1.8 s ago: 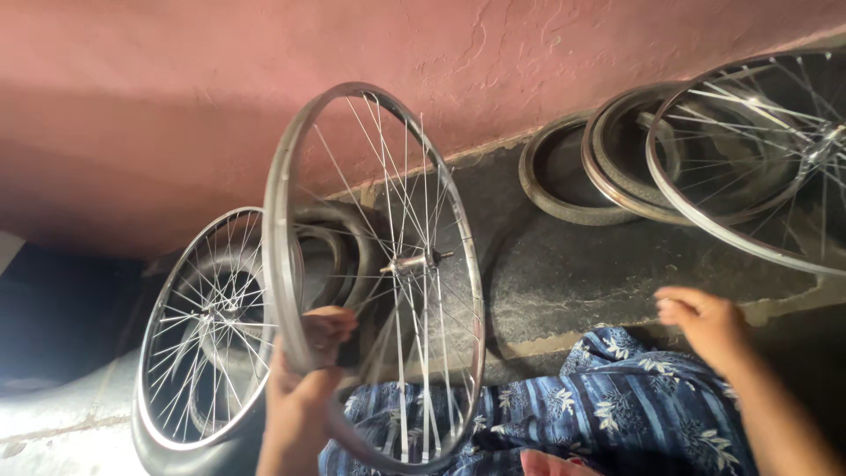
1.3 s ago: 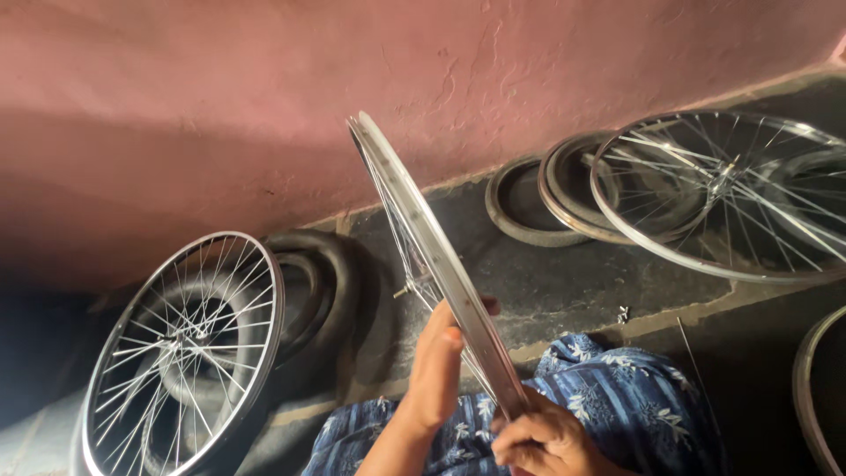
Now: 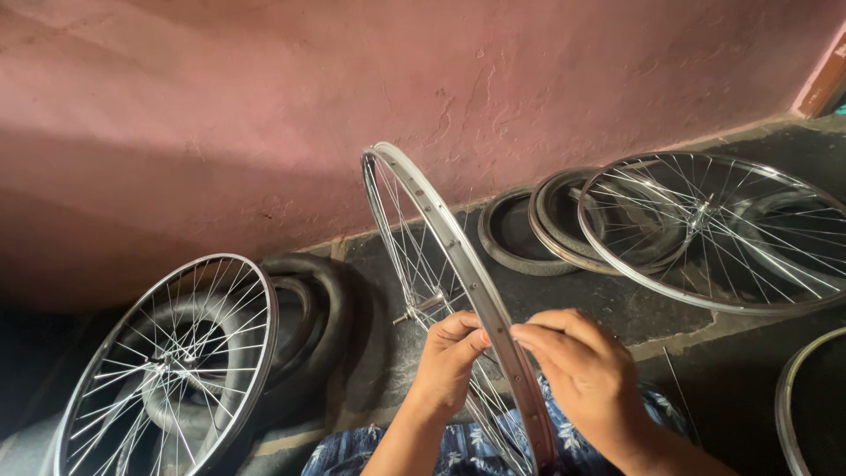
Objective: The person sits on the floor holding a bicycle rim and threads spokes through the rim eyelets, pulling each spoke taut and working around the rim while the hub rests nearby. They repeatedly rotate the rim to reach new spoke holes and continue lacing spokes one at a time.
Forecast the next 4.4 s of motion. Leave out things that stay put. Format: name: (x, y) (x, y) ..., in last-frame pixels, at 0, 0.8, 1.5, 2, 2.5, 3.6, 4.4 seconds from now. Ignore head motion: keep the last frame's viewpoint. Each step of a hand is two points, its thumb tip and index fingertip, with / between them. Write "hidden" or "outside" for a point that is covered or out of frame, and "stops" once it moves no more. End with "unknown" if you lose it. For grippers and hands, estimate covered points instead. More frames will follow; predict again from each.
silver bicycle wheel, partly laced: (452, 304) (443, 311) (443, 309) (434, 316) stops
left hand: (489, 334)/(493, 328) (480, 335)/(488, 326) (483, 332)/(492, 327) (468, 335)/(479, 332) (471, 341)/(477, 333) (477, 346)/(485, 340) (470, 338)/(482, 340)
right hand: (530, 343)/(520, 323) (493, 343)/(492, 328) (491, 351)/(490, 330) (490, 370)/(485, 340) (494, 374)/(484, 341) (505, 450)/(535, 407) (499, 449)/(521, 408)

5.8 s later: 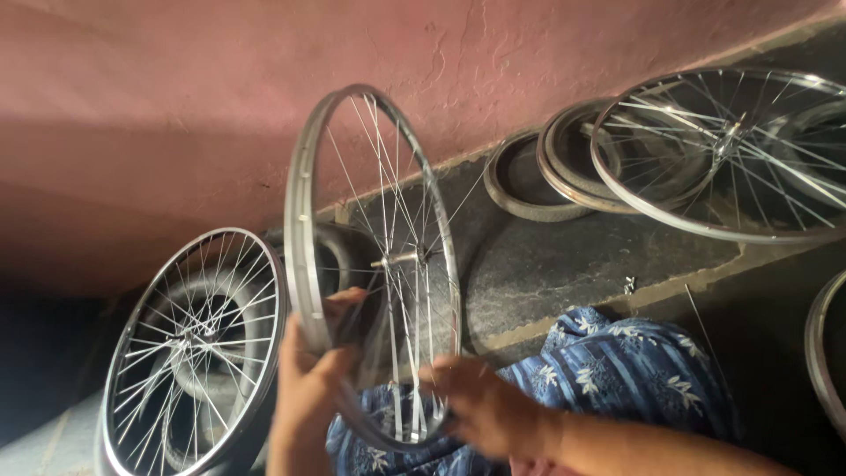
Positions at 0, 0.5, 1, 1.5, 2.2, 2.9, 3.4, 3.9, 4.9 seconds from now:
left hand: (348, 355)/(341, 298) (301, 375)/(302, 332) (306, 373)/(304, 334) (308, 372)/(299, 335) (334, 394)/(331, 352) (348, 407)/(337, 369) (336, 317)/(321, 284) (341, 409)/(328, 348) (316, 386)/(306, 330)
right hand: (446, 427)/(422, 388) (482, 233)/(505, 213) (388, 267)/(353, 243) (372, 276)/(341, 253) (374, 265)/(367, 254) (362, 228)/(356, 235) (365, 294)/(358, 299) (457, 297)/(452, 281) (623, 250)/(633, 260)

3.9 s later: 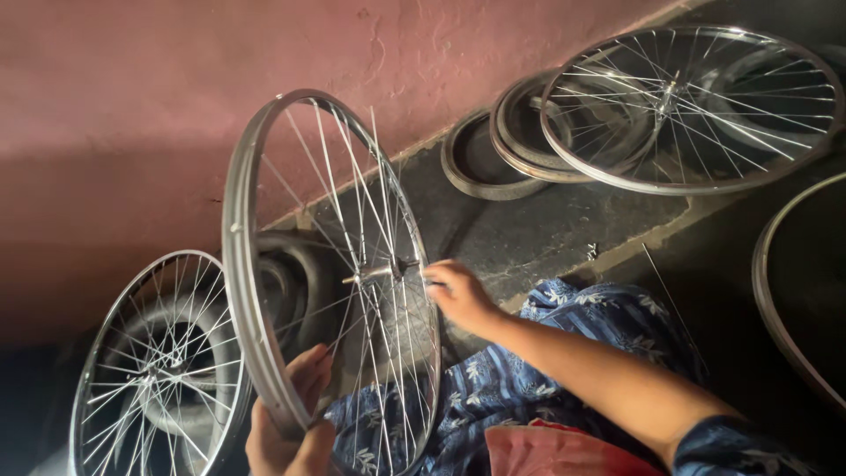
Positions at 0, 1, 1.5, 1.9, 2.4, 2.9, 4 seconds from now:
silver bicycle wheel, partly laced: (336, 283) (331, 263) (333, 263) (386, 246) (406, 258) (404, 261) (399, 266)
left hand: (319, 420)/(297, 361) (292, 400)/(274, 345) (313, 393)/(300, 339) (462, 299)/(436, 268) (466, 296)/(473, 288) (463, 294)/(471, 292) (457, 279)/(463, 269)
right hand: (428, 286)/(421, 271) (584, 216)/(594, 225) (557, 225)/(554, 224) (500, 405)/(499, 401) (510, 400)/(509, 399) (528, 409)/(527, 406) (466, 292)/(456, 276)

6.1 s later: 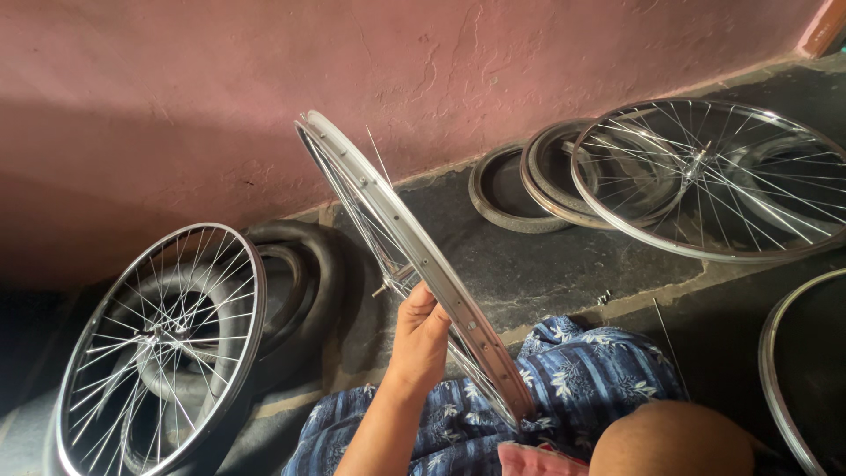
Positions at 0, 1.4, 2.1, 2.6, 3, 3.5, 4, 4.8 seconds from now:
left hand: (454, 301)/(461, 289) (457, 296)/(461, 292) (465, 297)/(469, 293) (465, 302)/(465, 288) (461, 288)/(478, 286) (465, 298)/(473, 292) (464, 300)/(476, 295) (460, 306)/(474, 280)
right hand: outside (491, 327)/(479, 317) (479, 314)/(471, 300) (473, 317)/(466, 299) (481, 309)/(467, 290) (512, 351)/(519, 307) (521, 373)/(529, 334) (521, 374)/(531, 336)

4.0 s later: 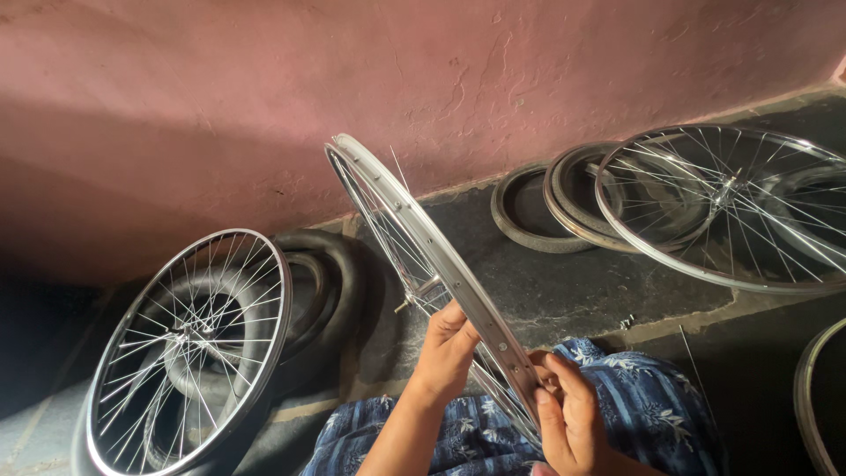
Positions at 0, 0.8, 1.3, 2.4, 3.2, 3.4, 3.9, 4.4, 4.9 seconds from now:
silver bicycle wheel, partly laced: (436, 291) (439, 287) (438, 289) (420, 285) (447, 281) (452, 282) (440, 282) (389, 285) (373, 286)
left hand: (487, 318)/(498, 314) (483, 324)/(498, 298) (478, 327)/(511, 311) (528, 371)/(483, 317) (455, 424)/(465, 362) (455, 425)/(468, 371) (437, 430)/(443, 361) (356, 410)/(340, 339) (319, 400)/(303, 328)
right hand: (542, 395)/(552, 356) (541, 396)/(553, 358) (541, 404)/(550, 367) (514, 393)/(530, 348) (457, 251)/(430, 233) (460, 256)/(445, 238) (441, 262)/(433, 244) (681, 421)/(720, 436) (523, 304)/(526, 282)

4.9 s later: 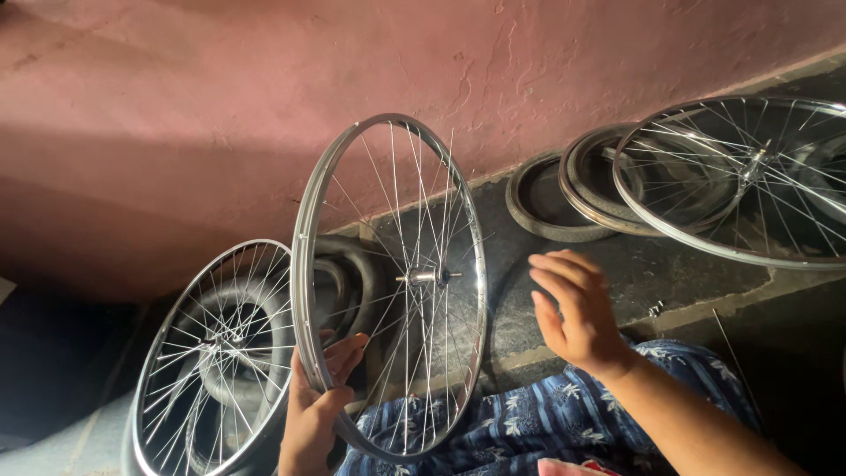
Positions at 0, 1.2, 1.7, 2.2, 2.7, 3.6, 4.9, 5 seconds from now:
silver bicycle wheel, partly laced: (390, 286) (399, 281) (402, 279) (405, 277) (414, 275) (428, 271) (415, 280) (415, 278)
left hand: (346, 399)/(326, 330) (356, 404)/(337, 341) (364, 404)/(349, 342) (366, 404)/(347, 342) (376, 415)/(359, 351) (374, 330)/(351, 275) (365, 350)/(363, 276) (368, 351)/(366, 278)
right hand: (539, 294)/(540, 272) (486, 250)/(493, 231) (435, 246)/(432, 213) (414, 297)/(379, 282) (413, 288)/(382, 272) (424, 298)/(395, 281) (428, 304)/(392, 289) (427, 306)/(393, 291)

